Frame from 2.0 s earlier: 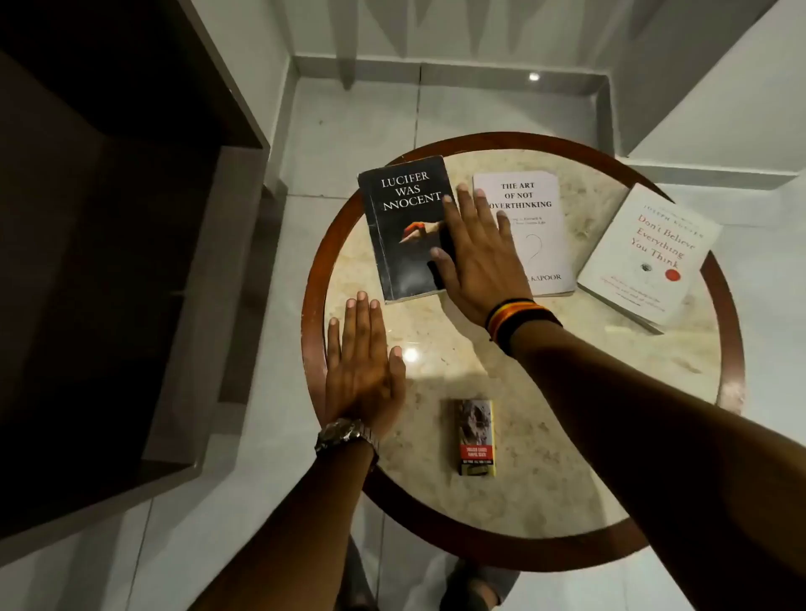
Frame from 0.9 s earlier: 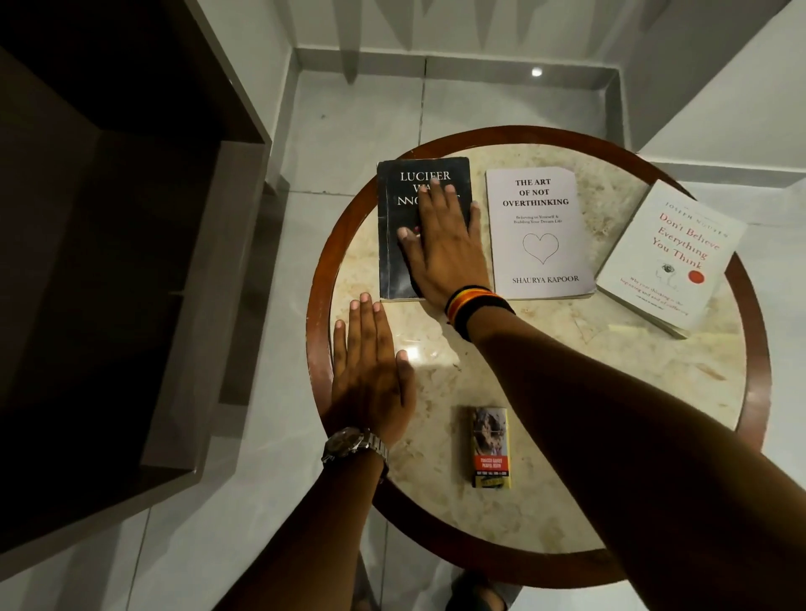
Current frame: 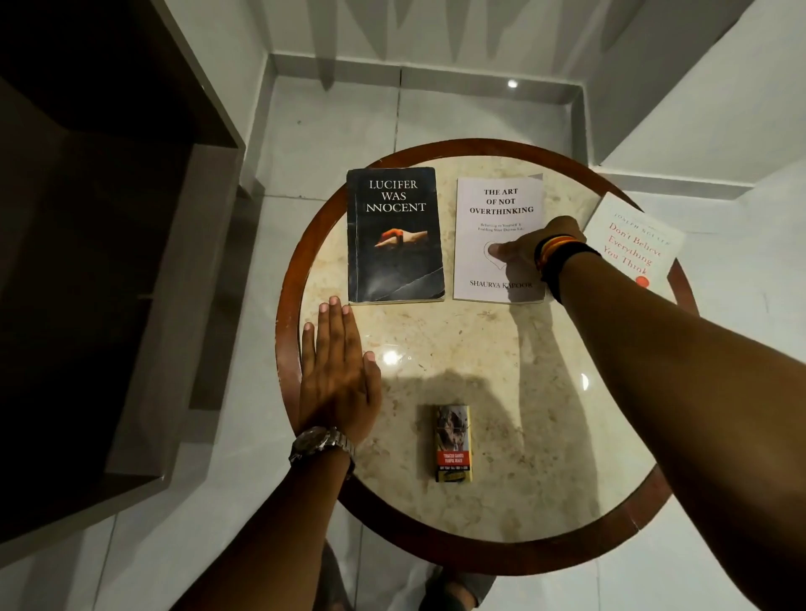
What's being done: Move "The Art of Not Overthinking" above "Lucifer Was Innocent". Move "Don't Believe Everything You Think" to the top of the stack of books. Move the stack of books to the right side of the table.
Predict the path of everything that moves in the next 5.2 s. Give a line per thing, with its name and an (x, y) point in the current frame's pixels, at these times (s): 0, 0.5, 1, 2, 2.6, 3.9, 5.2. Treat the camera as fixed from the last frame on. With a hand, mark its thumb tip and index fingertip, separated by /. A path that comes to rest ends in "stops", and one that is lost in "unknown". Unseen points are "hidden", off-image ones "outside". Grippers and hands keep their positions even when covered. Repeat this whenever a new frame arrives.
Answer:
pale pink book "The Art of Not Overthinking": (499, 238) (449, 179) (396, 229) (397, 233) (397, 233) hidden hidden
white book "Don't Believe Everything You Think": (626, 257) (626, 257) (626, 257) (626, 257) (610, 253) (392, 227) (461, 191)
left hand: (369, 349)/(343, 309) (367, 348)/(343, 309) (369, 350)/(345, 309) (369, 353)/(343, 307) (367, 356)/(343, 309) (365, 352)/(343, 311) (423, 184)/(410, 175)
right hand: (487, 245)/(531, 235) (484, 189)/(479, 193) (422, 228)/(435, 231) (573, 266)/(604, 278) (617, 270)/(618, 267) (430, 226)/(439, 239) (490, 191)/(492, 187)

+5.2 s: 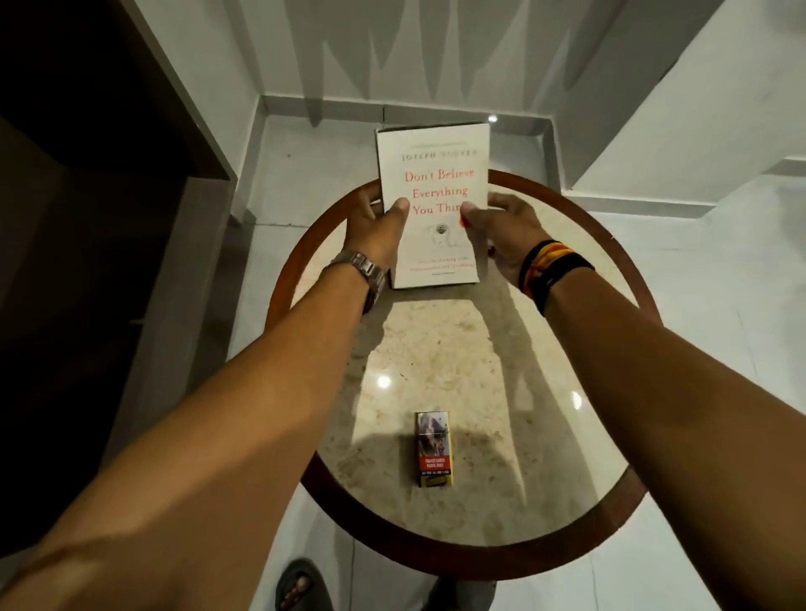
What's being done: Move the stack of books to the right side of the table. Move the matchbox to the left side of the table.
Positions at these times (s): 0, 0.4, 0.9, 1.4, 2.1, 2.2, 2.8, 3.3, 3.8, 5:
black book "Lucifer Was Innocent": hidden (508, 198) (544, 220) (566, 283) stops
white book "Don't Believe Everything You Think": (435, 209) (502, 225) (549, 230) (576, 284) stops
small box with red label (matchbox): (433, 447) (433, 447) (433, 447) (433, 447) (433, 447) (433, 447) (433, 447) (431, 423) (388, 260) (358, 254)
left hand: (400, 204)/(388, 196) (467, 217)/(451, 179) (519, 206)/(507, 197) (546, 268)/(537, 280) (490, 268)/(475, 250) (440, 289)/(427, 265) (350, 366)/(327, 331) (351, 366)/(326, 329) (350, 351)/(326, 312) (350, 347)/(324, 310)
right hand: (462, 209)/(464, 207) (521, 235)/(538, 208) (583, 221)/(582, 213) (604, 270)/(599, 275) (607, 261)/(625, 247) (588, 263)/(608, 249) (425, 461)/(456, 413) (412, 440)/(447, 431) (369, 274)/(408, 270) (353, 278)/(395, 275)

